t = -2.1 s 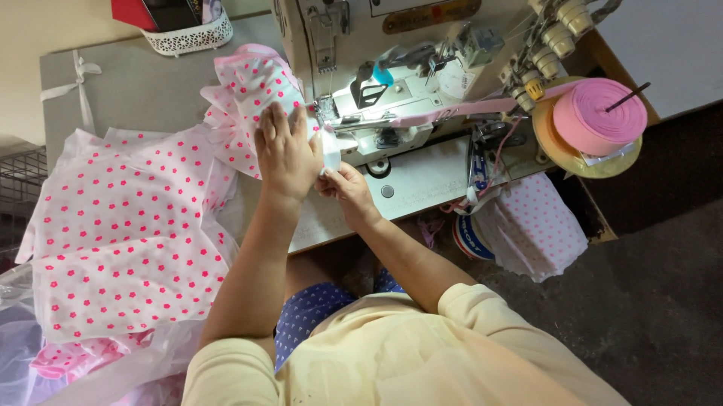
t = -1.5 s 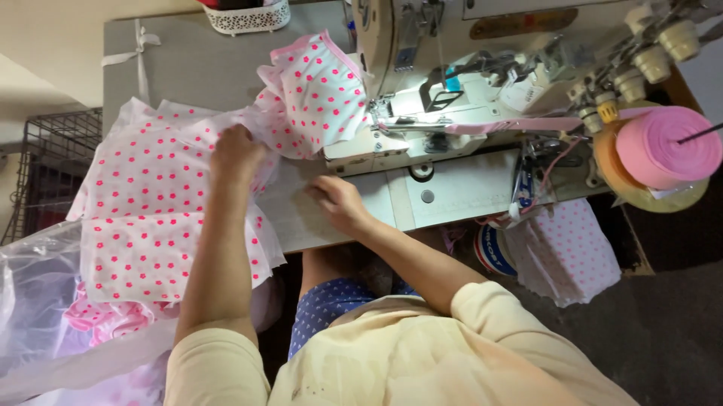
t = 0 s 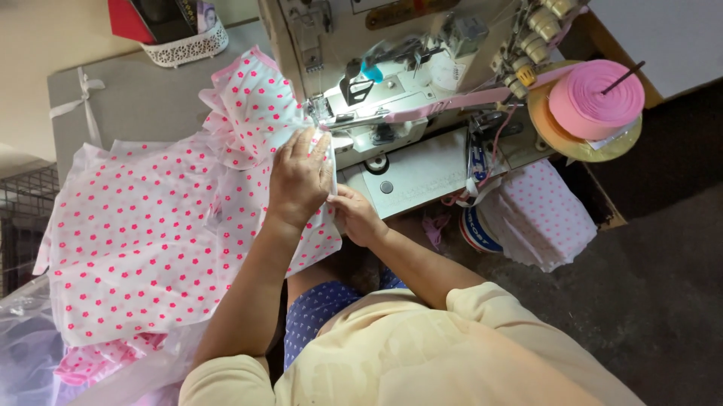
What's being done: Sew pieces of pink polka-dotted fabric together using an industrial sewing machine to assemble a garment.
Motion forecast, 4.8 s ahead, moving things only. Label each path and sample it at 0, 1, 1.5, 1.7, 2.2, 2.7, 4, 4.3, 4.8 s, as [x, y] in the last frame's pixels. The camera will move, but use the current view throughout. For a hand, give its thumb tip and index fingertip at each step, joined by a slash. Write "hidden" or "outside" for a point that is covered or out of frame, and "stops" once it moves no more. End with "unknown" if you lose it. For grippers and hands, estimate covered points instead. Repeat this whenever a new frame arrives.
pink polka-dotted fabric piece: [258, 209] [303, 159] [279, 135] [269, 121] [254, 112] [246, 101] [246, 101] [246, 101] hidden
pink polka-dotted fabric piece: [130, 242] [130, 242] [130, 242] [130, 242] [130, 242] [127, 234] [249, 227] [259, 216] [302, 175]
left hand: [326, 159]/[326, 137] [278, 182]/[282, 188] [311, 158]/[316, 144] [315, 154]/[310, 131] [296, 116]/[266, 87] [204, 167]/[203, 163] [327, 163]/[320, 140] [313, 145]/[300, 123] [316, 200]/[307, 180]
right hand: [327, 199]/[319, 196] [342, 171]/[341, 174] [315, 184]/[316, 182] [315, 181]/[315, 178] [324, 167]/[320, 184] [227, 166]/[216, 155] [323, 202]/[317, 200] [326, 197]/[322, 197] [333, 179]/[327, 177]

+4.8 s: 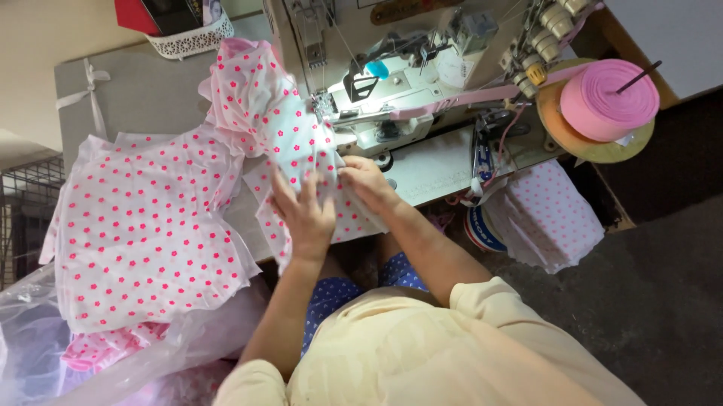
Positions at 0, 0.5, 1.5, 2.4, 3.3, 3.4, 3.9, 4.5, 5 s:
pink polka-dotted fabric piece: [305, 169] [314, 182] [254, 101] [253, 90] [253, 90] [253, 90] [253, 90] [253, 90] hidden
pink polka-dotted fabric piece: [147, 231] [147, 231] [147, 231] [120, 209] [255, 230] [258, 226] [272, 217] [289, 201] [308, 172]
left hand: [319, 194]/[311, 174] [301, 239]/[310, 228] [309, 111]/[290, 90] [143, 163]/[143, 155] [330, 165]/[327, 129] [326, 159]/[331, 133] [328, 157]/[332, 138] [318, 151]/[331, 140] [308, 211]/[312, 203]
right hand: [336, 174]/[331, 171] [348, 185]/[348, 187] [332, 165]/[326, 173] [222, 165]/[218, 147] [328, 192]/[327, 186] [320, 177]/[327, 175] [327, 208]/[322, 208] [320, 214]/[315, 207] [345, 174]/[348, 180]

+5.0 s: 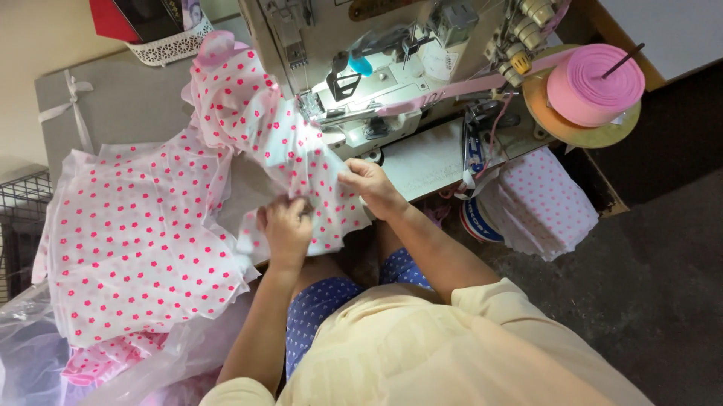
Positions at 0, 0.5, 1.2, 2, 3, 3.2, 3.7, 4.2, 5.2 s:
pink polka-dotted fabric piece: [299, 175] [260, 126] [238, 96] [240, 90] [240, 90] [240, 90] [240, 90] hidden hidden
pink polka-dotted fabric piece: [141, 242] [141, 242] [141, 242] [82, 255] [222, 262] [245, 251] [287, 209] [292, 170] [249, 101]
left hand: [302, 213]/[305, 205] [304, 153]/[304, 134] [261, 103]/[257, 91] [117, 168]/[119, 168] [306, 170]/[307, 147] [318, 167]/[310, 140] [319, 148]/[316, 135] [315, 186]/[320, 169] [308, 133]/[305, 115]
right hand: [337, 175]/[340, 181] [313, 164]/[317, 166] [313, 182]/[315, 191] [217, 168]/[206, 154] [313, 207]/[314, 207] [317, 186]/[316, 186] [323, 174]/[322, 175] [329, 174]/[328, 181] [332, 156]/[330, 161]

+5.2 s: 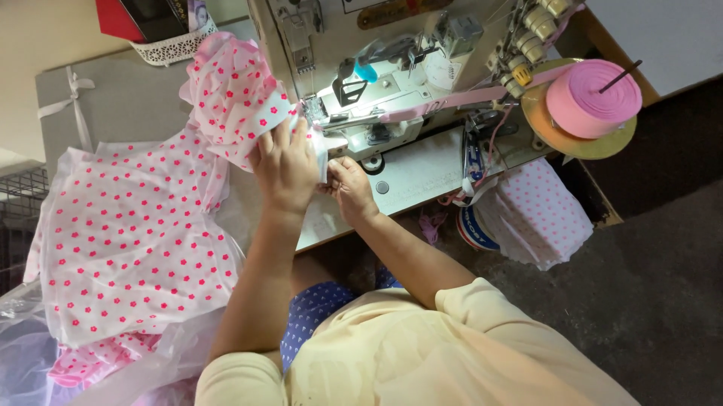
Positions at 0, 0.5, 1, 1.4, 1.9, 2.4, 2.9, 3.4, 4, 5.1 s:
pink polka-dotted fabric piece: [249, 107] [239, 94] [232, 94] [232, 94] [232, 94] [232, 94] [232, 94] hidden hidden hidden
pink polka-dotted fabric piece: [136, 242] [136, 242] [113, 236] [106, 222] [208, 249] [234, 239] [268, 220] [266, 203] [247, 140] [233, 94]
left hand: [306, 139]/[303, 122] [269, 99]/[261, 74] [187, 163]/[191, 160] [149, 172]/[143, 171] [300, 171]/[306, 147] [321, 165]/[316, 141] [301, 138]/[302, 130] [303, 182]/[310, 177] [292, 139]/[284, 122] [180, 141]/[188, 138]
right hand: [329, 162]/[327, 167] [323, 185]/[323, 195] [213, 175]/[203, 161] [205, 196]/[197, 175] [329, 175]/[314, 177] [323, 196]/[315, 192] [325, 191]/[318, 196] [326, 205]/[328, 207] [312, 168]/[313, 169] [239, 152]/[229, 131]

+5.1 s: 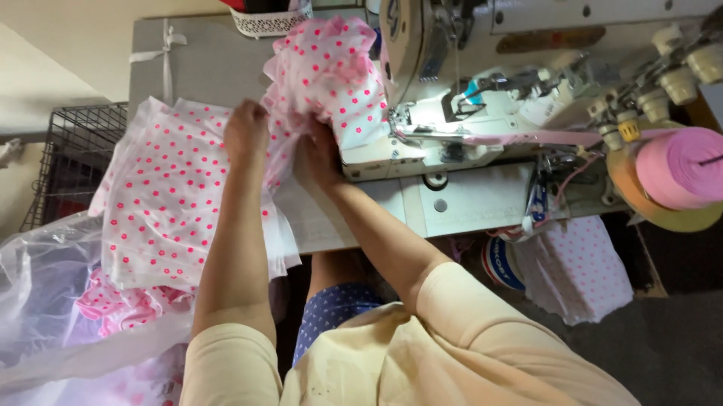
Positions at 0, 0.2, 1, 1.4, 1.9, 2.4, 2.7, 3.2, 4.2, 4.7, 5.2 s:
pink polka-dotted fabric piece: [181, 194] [187, 195] [196, 196] [281, 210] [300, 206] [320, 209] [361, 188] [384, 182] [332, 85] [328, 77] [331, 82]
pink polka-dotted fabric piece: hidden hidden hidden hidden hidden hidden [204, 206] [204, 206] [204, 206] [189, 197] [194, 186]
left hand: [261, 117]/[268, 115] [280, 141]/[282, 137] [272, 147]/[258, 132] [387, 170]/[399, 152] [402, 169]/[395, 142] [399, 162]/[409, 150] [358, 209]/[358, 201] [340, 187]/[353, 182] [372, 106]/[360, 81] [269, 145]/[271, 138] [202, 152]/[208, 144]
right hand: [309, 139]/[305, 117] [306, 124]/[310, 102] [339, 193]/[306, 190] [382, 185]/[375, 177] [397, 191]/[391, 191] [392, 184]/[388, 179] [390, 207]/[392, 208] [414, 192]/[413, 194] [396, 186]/[394, 192] [308, 120]/[298, 103] [269, 175]/[266, 159]

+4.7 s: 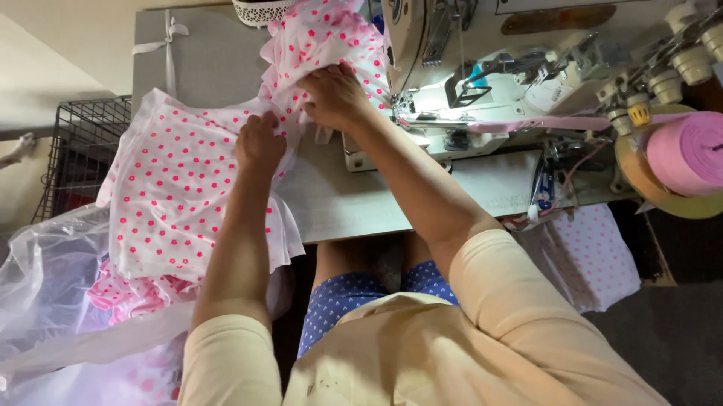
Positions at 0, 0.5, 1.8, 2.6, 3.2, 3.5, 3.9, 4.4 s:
pink polka-dotted fabric piece: [192, 186] [196, 174] [327, 201] [384, 179] [352, 105] [337, 84] [341, 82] [336, 63]
pink polka-dotted fabric piece: hidden hidden [211, 199] [211, 199] [211, 199] [211, 199] [211, 199] [194, 183]
left hand: [271, 134]/[273, 127] [204, 140]/[209, 133] [395, 137]/[395, 126] [348, 210]/[358, 205] [391, 148]/[391, 121] [384, 116]/[375, 90] [314, 78]/[319, 63] [277, 133]/[279, 130]
right hand: [309, 108]/[299, 90] [271, 164]/[268, 148] [386, 195]/[380, 191] [414, 187]/[408, 190] [391, 158]/[389, 161] [398, 160]/[391, 166] [361, 181]/[362, 186] [310, 102]/[309, 94]

